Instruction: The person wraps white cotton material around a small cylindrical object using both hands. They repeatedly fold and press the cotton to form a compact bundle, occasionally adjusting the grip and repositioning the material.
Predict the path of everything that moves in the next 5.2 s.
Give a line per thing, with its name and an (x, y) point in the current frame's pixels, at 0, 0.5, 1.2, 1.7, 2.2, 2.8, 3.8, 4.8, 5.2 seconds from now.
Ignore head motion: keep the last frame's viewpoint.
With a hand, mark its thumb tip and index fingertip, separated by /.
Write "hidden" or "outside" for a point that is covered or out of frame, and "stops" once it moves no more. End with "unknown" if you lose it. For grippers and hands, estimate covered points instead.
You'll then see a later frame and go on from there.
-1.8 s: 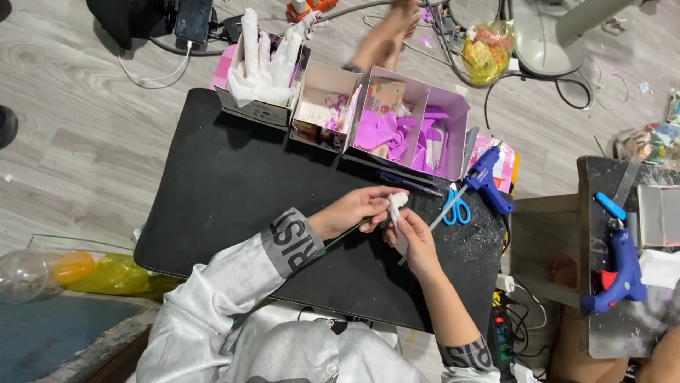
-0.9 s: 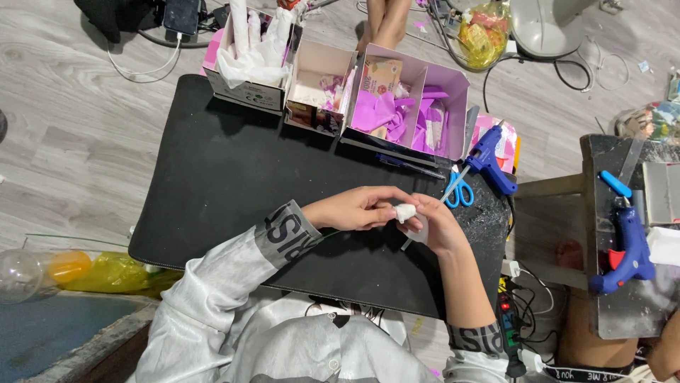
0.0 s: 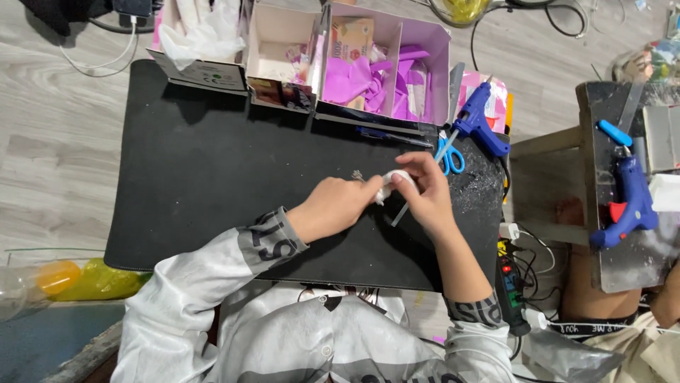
green wire stem with white cotton wrapping: (387, 184) (366, 162) (370, 165) (350, 137) (355, 148) (348, 139) (369, 175) (375, 187) (367, 177)
left hand: (368, 195)/(375, 184) (360, 172)/(358, 156) (360, 176)/(362, 168) (342, 146)/(339, 135) (350, 161)/(351, 148) (341, 135)/(338, 135) (362, 169)/(359, 175) (380, 211)/(372, 192) (360, 185)/(364, 172)
right hand: (395, 174)/(400, 156) (377, 194)/(379, 184) (415, 166)/(414, 162) (422, 170)/(415, 171) (405, 168)/(394, 170) (397, 171)/(383, 173) (390, 171)/(386, 170) (375, 196)/(400, 158) (386, 204)/(409, 161)

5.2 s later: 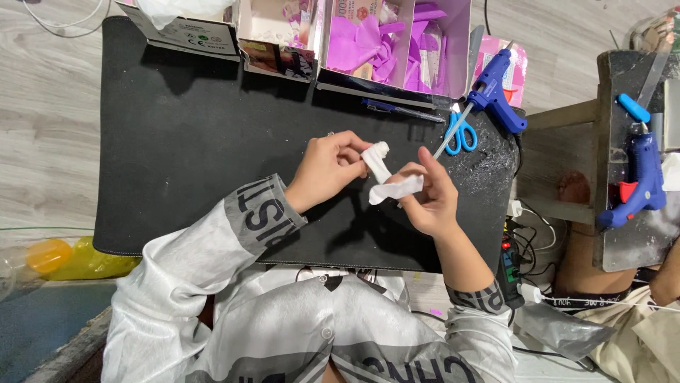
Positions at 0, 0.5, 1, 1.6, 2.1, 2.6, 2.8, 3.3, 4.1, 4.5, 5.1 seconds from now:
green wire stem with white cotton wrapping: (376, 157) (381, 155) (381, 156) (387, 154) (385, 151) (390, 157) (391, 156) (389, 156) (388, 156) (386, 152) (382, 146)
right hand: (396, 188)/(424, 141) (391, 165)/(400, 145) (383, 164)/(385, 164) (387, 163)/(389, 160) (381, 164)/(385, 166) (385, 163)/(391, 172) (388, 160)/(392, 172) (389, 160)/(392, 169) (383, 162)/(390, 170) (382, 161)/(389, 166) (383, 157)/(386, 155)

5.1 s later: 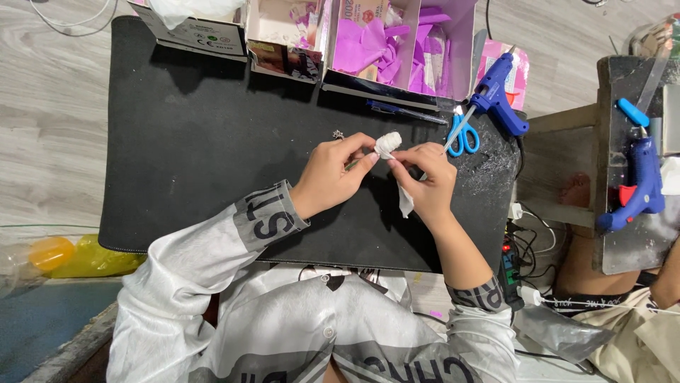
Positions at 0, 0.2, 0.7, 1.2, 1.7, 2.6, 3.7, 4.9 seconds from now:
green wire stem with white cotton wrapping: (387, 146) (385, 145) (392, 154) (399, 158) (400, 162) (398, 157) (396, 155) (385, 160)
left hand: (375, 154)/(379, 151) (372, 152)/(379, 151) (376, 161)/(383, 162) (383, 162)/(389, 165) (385, 160)/(389, 174) (383, 161)/(389, 166) (380, 153)/(386, 162) (373, 165)/(368, 166)
right hand: (388, 157)/(391, 155) (392, 159)/(395, 161) (392, 166)/(389, 185) (401, 164)/(396, 177) (411, 160)/(408, 169) (416, 154)/(409, 165) (431, 164)/(435, 178) (387, 182)/(386, 178)

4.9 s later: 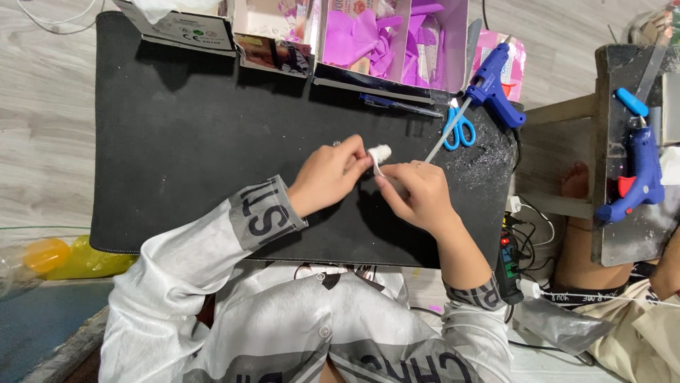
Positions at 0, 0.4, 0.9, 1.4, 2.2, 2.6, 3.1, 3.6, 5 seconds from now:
green wire stem with white cotton wrapping: (378, 155) (378, 143) (383, 149) (383, 144) (385, 145) (388, 160) (395, 177) (386, 152) (402, 165)
left hand: (365, 161)/(361, 162) (363, 148)/(362, 150) (371, 145)/(366, 158) (369, 139)/(366, 152) (367, 142)/(364, 151) (372, 158)/(366, 165) (375, 179)/(373, 183) (370, 158)/(375, 151) (381, 179)/(384, 171)
right hand: (380, 178)/(379, 173) (380, 172)/(374, 171) (381, 168)/(379, 168) (391, 164)/(388, 171) (403, 166)/(402, 173) (395, 166)/(399, 172) (400, 160)/(407, 164) (393, 166)/(393, 170) (399, 166)/(412, 165)

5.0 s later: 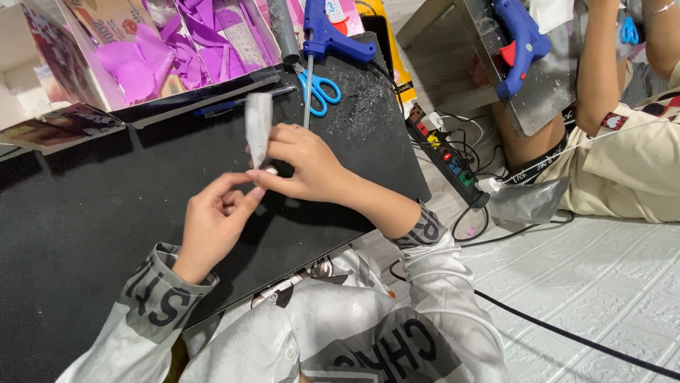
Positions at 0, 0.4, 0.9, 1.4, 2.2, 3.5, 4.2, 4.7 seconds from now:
green wire stem with white cotton wrapping: (261, 168) (265, 177) (266, 174) (259, 177) (265, 180) (266, 180) (264, 177) (254, 190)
left hand: (256, 190)/(256, 179) (259, 191)/(260, 180) (260, 191)/(258, 177) (254, 193)/(253, 180) (260, 196)/(257, 193) (260, 191)/(264, 197) (258, 189)/(263, 196) (245, 186)/(250, 192)
right hand: (246, 176)/(264, 165) (255, 167)/(252, 170) (261, 163)/(254, 140) (277, 132)/(260, 122) (261, 173)/(266, 166) (260, 176)/(256, 158) (261, 168)/(258, 167) (256, 173)/(242, 172)

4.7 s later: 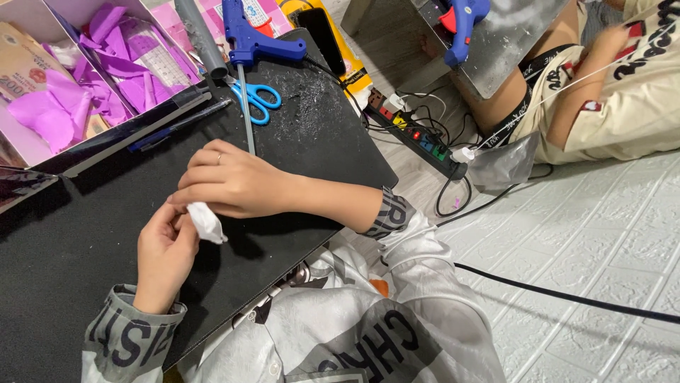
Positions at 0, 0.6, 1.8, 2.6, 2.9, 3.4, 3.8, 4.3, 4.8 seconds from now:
green wire stem with white cotton wrapping: (199, 214) (194, 213) (195, 219) (185, 197) (163, 191) (164, 188) (157, 192) (180, 198) (181, 197)
left hand: (194, 211)/(201, 215) (195, 208)/(205, 210) (180, 208)/(193, 210) (182, 213)/(188, 220) (170, 202)/(178, 210) (169, 199)/(183, 217) (159, 202)/(176, 221) (182, 214)/(194, 232) (171, 211)/(202, 225)
right hand: (189, 198)/(173, 200) (180, 199)/(162, 199) (183, 213)/(163, 218) (188, 226)/(171, 220) (198, 217)/(178, 214) (198, 220)/(180, 203) (197, 206)/(191, 206) (188, 209)/(210, 196) (185, 209)/(210, 198)

